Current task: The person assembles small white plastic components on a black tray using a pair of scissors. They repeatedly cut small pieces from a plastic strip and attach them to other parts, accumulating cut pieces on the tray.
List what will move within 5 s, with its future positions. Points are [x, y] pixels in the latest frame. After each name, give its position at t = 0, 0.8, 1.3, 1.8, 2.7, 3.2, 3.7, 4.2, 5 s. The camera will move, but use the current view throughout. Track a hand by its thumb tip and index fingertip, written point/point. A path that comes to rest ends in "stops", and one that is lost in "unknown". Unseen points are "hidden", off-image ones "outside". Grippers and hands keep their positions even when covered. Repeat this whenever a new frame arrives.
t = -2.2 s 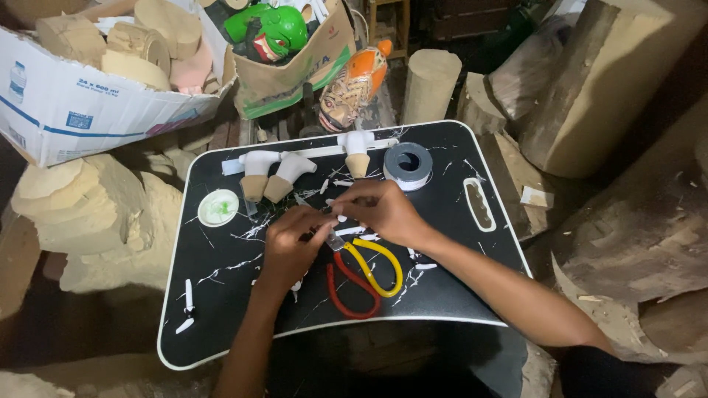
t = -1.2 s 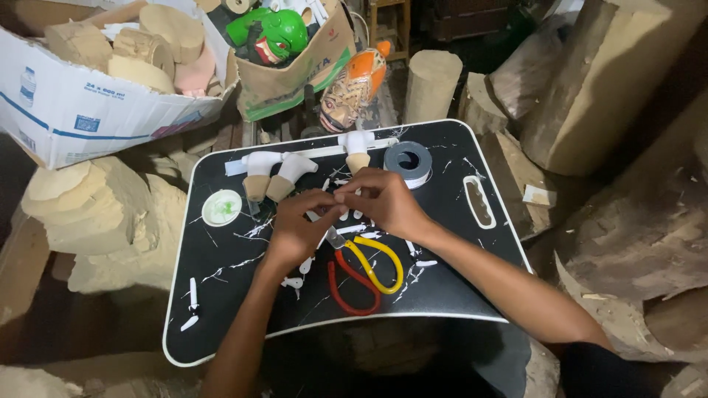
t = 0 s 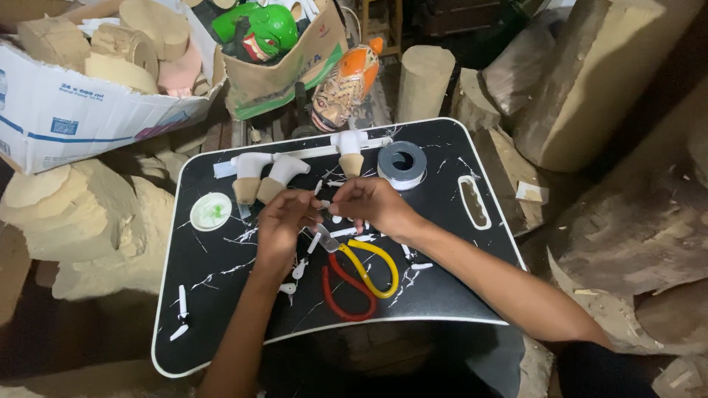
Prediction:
grey and white thread spool: [402, 165] [402, 165] [402, 165] [390, 156] [403, 159] stops
left hand: [304, 197]/[312, 196] [293, 194]/[296, 192] [290, 193]/[294, 194] [290, 194]/[294, 193] [291, 192]/[294, 194] [296, 194]/[300, 193] stops
right hand: [333, 210]/[331, 201] [354, 177]/[350, 168] [371, 173]/[365, 167] [382, 179]/[379, 176] [369, 187]/[365, 181] [375, 180]/[371, 176] [368, 180]/[370, 181] [366, 176]/[367, 181] [362, 181]/[358, 178]

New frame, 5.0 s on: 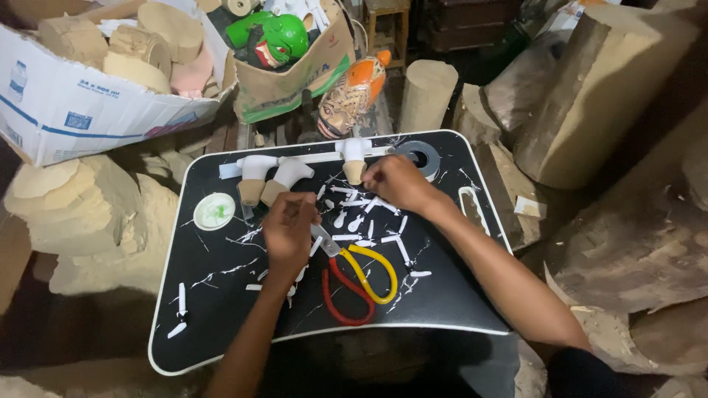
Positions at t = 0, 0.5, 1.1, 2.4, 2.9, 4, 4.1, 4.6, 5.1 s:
grey and white thread spool: [417, 159] [417, 159] [417, 159] [417, 159] [417, 159] [419, 162] [420, 160] [407, 153] [399, 158]
left hand: [306, 197]/[312, 197] [312, 198]/[317, 199] [325, 202]/[328, 203] [350, 212]/[350, 210] [348, 215]/[347, 216] [339, 207]/[339, 211] [341, 208]/[340, 213] [335, 207]/[336, 211] [330, 204]/[329, 206]
right hand: [368, 187]/[364, 184] [359, 189]/[362, 185] [347, 198]/[338, 195] [360, 201]/[345, 194] [353, 201]/[346, 199] [384, 187]/[384, 186] [391, 188]/[387, 187] [397, 188]/[393, 188] [402, 181]/[400, 181]

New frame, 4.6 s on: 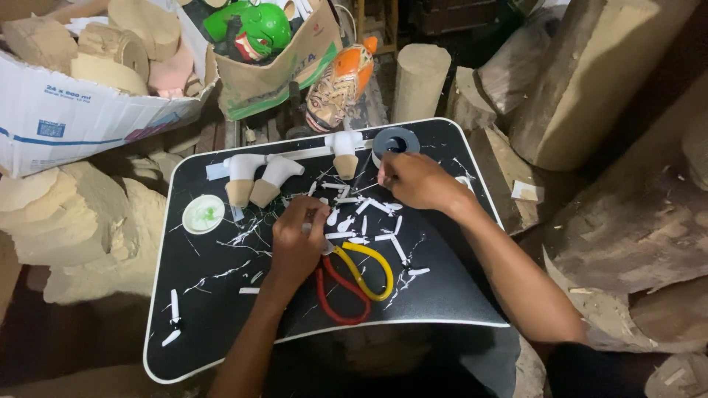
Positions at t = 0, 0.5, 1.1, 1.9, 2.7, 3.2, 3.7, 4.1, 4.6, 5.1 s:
left hand: [324, 205]/[324, 210] [318, 203]/[317, 205] [327, 202]/[329, 206] [314, 200]/[317, 201] [314, 199]/[315, 200] [316, 201]/[317, 201] [318, 201]/[319, 201] [314, 199]/[318, 198] [314, 199]/[316, 197] [329, 228]/[327, 222]
right hand: [387, 183]/[383, 183] [392, 175]/[391, 175] [344, 208]/[319, 185] [331, 207]/[327, 208] [334, 207]/[337, 204] [346, 201]/[349, 203] [328, 209]/[319, 193] [321, 203]/[316, 195] [320, 199]/[315, 193] [331, 188]/[332, 186]

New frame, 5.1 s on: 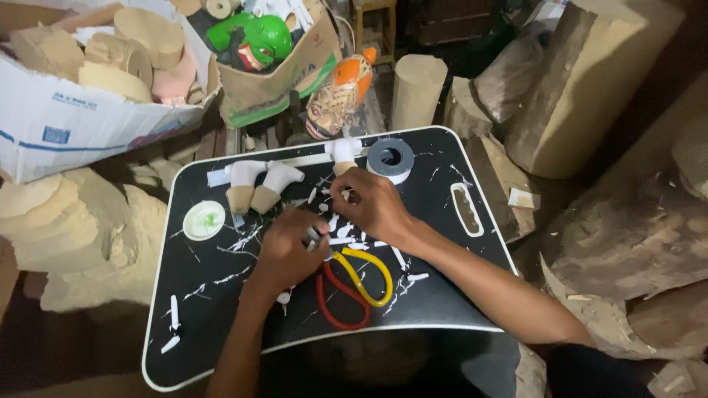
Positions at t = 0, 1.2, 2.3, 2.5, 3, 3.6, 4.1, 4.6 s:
left hand: [329, 232]/[327, 226] [301, 206]/[305, 194] [314, 209]/[314, 198] [314, 210]/[316, 199] [316, 211]/[317, 200] [317, 212]/[315, 197] [322, 217]/[315, 196] [315, 214]/[305, 194]
right hand: [331, 193]/[332, 191] [326, 206]/[324, 201] [331, 215]/[328, 223] [330, 216]/[327, 223] [331, 209]/[326, 217] [330, 212]/[330, 218] [329, 213]/[325, 212] [323, 212]/[319, 206]

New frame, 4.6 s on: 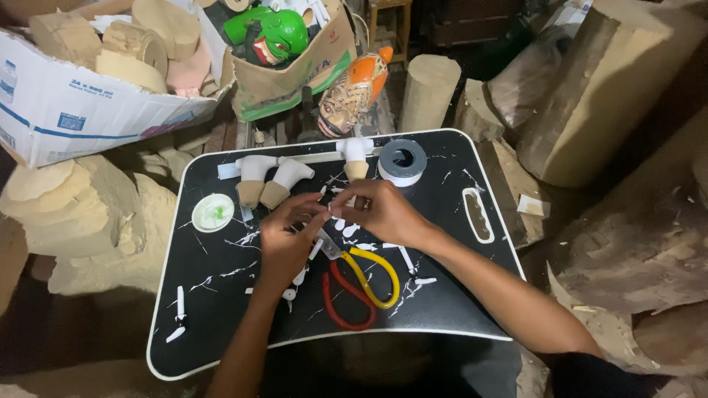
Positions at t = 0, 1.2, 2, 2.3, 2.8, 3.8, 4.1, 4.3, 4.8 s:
small white stick piece: [331, 210] [349, 200] [353, 196] [343, 205] [333, 207] [333, 207] [333, 207] [333, 207] [330, 215]
small white paddle-shaped piece: [300, 276] [300, 276] [316, 218] [320, 216] [322, 214] [325, 216] [327, 218] [326, 219] [328, 226]
left hand: [326, 213]/[317, 193] [327, 237]/[319, 233] [315, 218]/[320, 211] [322, 216]/[319, 203] [323, 218]/[321, 206] [325, 220]/[323, 208] [327, 222]/[326, 209] [328, 223]/[325, 209] [333, 224]/[326, 210]

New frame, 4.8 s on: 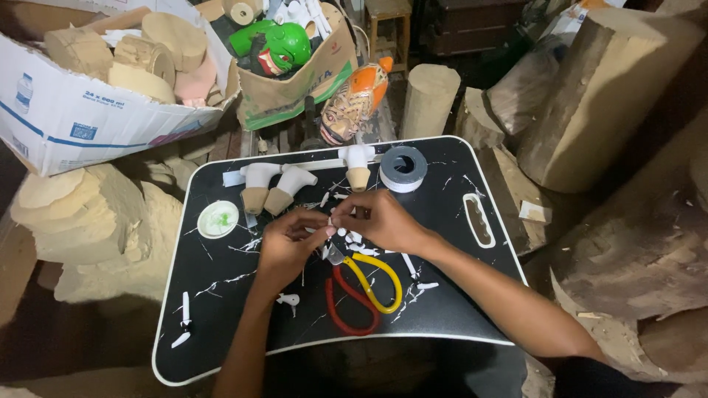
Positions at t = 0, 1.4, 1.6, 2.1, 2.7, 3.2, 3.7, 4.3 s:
small white paddle-shaped piece: [331, 230] [333, 232] [334, 230] [334, 228] [335, 231] [336, 227] [334, 212] [334, 210]
left hand: [335, 228]/[328, 215] [329, 225]/[324, 225] [328, 226]/[323, 226] [324, 219]/[320, 221] [343, 236]/[332, 211] [344, 231]/[337, 216] [329, 222]/[325, 216] [326, 218]/[324, 212]
right hand: [336, 220]/[332, 217] [330, 233]/[326, 215] [330, 229]/[327, 215] [333, 227]/[329, 214] [337, 224]/[332, 214] [337, 220]/[329, 207] [362, 234]/[354, 233] [364, 244]/[367, 241]

